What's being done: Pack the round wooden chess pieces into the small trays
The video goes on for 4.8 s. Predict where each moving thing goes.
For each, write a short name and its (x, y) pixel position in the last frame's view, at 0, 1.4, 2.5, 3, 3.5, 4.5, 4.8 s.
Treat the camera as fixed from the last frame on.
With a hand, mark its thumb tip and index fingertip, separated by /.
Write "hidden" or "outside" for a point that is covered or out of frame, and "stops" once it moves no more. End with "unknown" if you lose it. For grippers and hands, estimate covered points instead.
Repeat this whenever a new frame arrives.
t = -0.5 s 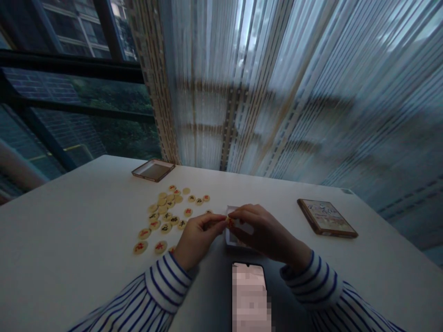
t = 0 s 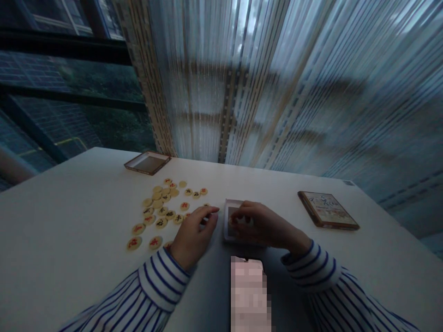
left hand: (217, 216)/(221, 211) (216, 216)/(222, 214) (216, 216)/(222, 213) (216, 216)/(221, 214) (216, 216)/(222, 214) (227, 237)/(226, 218) (227, 238)/(227, 220)
right hand: (233, 226)/(232, 226) (233, 231)/(235, 240) (234, 233)/(232, 239) (233, 236)/(233, 239) (233, 231)/(231, 234) (258, 205)/(255, 206) (259, 206)/(257, 209)

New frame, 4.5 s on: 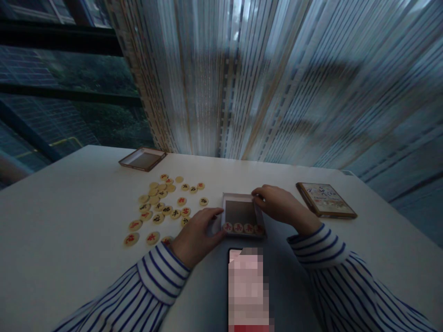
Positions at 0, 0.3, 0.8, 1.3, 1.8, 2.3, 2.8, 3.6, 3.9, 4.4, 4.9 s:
left hand: (224, 230)/(223, 212) (225, 230)/(224, 213) (217, 219)/(219, 220) (197, 224)/(201, 226) (135, 184)/(142, 183) (132, 192)/(141, 189) stops
right hand: (255, 197)/(253, 199) (256, 198)/(254, 201) (247, 196)/(245, 199) (233, 205)/(232, 212) (206, 207)/(202, 204) (180, 195)/(180, 194) (170, 191)/(171, 190) (169, 190)/(168, 188) (163, 188)/(161, 185) (156, 190)/(157, 185) (171, 192)/(166, 186)

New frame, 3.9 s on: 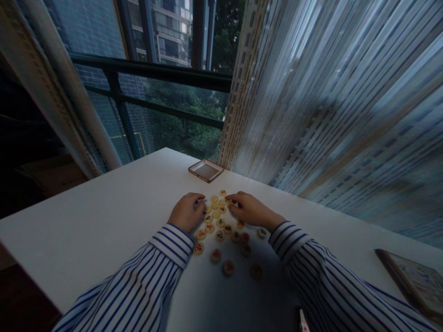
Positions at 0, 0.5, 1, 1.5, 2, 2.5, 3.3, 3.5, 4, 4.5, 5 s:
round wooden chess piece with black character: (228, 202) (228, 203) (235, 206) (232, 209) (231, 212) hidden hidden hidden hidden hidden hidden
round wooden chess piece with black character: (208, 209) (208, 209) (208, 209) (208, 209) (208, 209) (208, 209) (205, 208) (206, 200) (206, 195) (204, 193) (203, 203)
left hand: (203, 201)/(205, 198) (202, 201)/(205, 198) (202, 200)/(205, 198) (201, 201)/(203, 198) (201, 202)/(204, 199) (207, 210)/(211, 207) (204, 209)/(207, 209) (206, 202)/(207, 198) (203, 194)/(207, 189) (205, 196)/(203, 191) (206, 204)/(204, 201)
right hand: (230, 206)/(225, 200) (229, 208)/(227, 201) (237, 212)/(231, 204) (232, 212)/(232, 211) (233, 213)/(233, 212) (231, 210)/(230, 211) (226, 211)/(227, 213) stops

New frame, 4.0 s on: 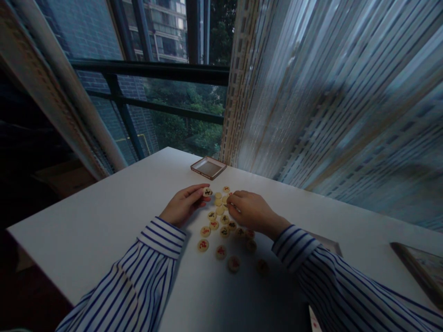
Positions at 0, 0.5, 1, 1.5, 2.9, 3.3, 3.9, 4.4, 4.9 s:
round wooden chess piece with black character: (208, 193) (206, 191) (206, 200) (205, 205) stops
round wooden chess piece with red character: (220, 210) (220, 210) (220, 210) (220, 210) (220, 210) (220, 209) (223, 203) (225, 204) (219, 201)
left hand: (205, 191)/(209, 186) (206, 193)/(205, 188) (208, 201)/(207, 198) (205, 206)/(206, 204) (202, 199)/(203, 201) (201, 198)/(202, 200) (200, 196)/(200, 198) (201, 195)/(203, 195) (219, 199)/(218, 197)
right hand: (229, 204)/(229, 207) (229, 205)/(230, 207) (230, 205)/(229, 208) (230, 208)/(230, 211) (220, 212)/(219, 210) (221, 211)/(217, 209) (224, 209)/(218, 203) (226, 210)/(221, 201) (221, 205)/(218, 199)

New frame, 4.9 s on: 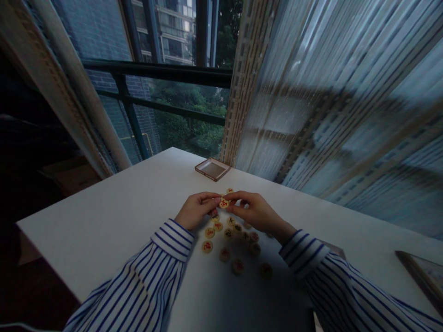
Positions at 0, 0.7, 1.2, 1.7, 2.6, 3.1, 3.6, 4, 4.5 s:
round wooden chess piece with red character: (224, 203) (228, 203) (234, 210) (273, 241) (323, 247) (321, 249) (320, 250) (314, 256) (310, 261)
left hand: (224, 201)/(222, 199) (227, 208)/(227, 199) (235, 217)/(232, 207) (268, 241)/(265, 231) (320, 248)/(313, 238) (319, 249)/(311, 241) (309, 243)/(304, 241) (306, 242)/(302, 244) (306, 244)/(304, 247)
right hand: (226, 207)/(222, 201) (228, 209)/(224, 201) (237, 219)/(231, 208) (278, 252)/(268, 237) (321, 255)/(313, 242) (321, 257)/(312, 246) (320, 256)/(313, 246) (312, 263)/(309, 260) (309, 263)/(310, 268)

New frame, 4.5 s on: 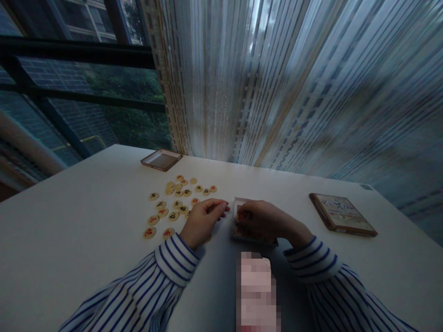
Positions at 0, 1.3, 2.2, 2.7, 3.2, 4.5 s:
right hand: (240, 219)/(243, 223) (239, 220)/(242, 226) (241, 221)/(243, 227) (241, 220)/(243, 226) (241, 220)/(241, 227) (249, 206)/(244, 207)

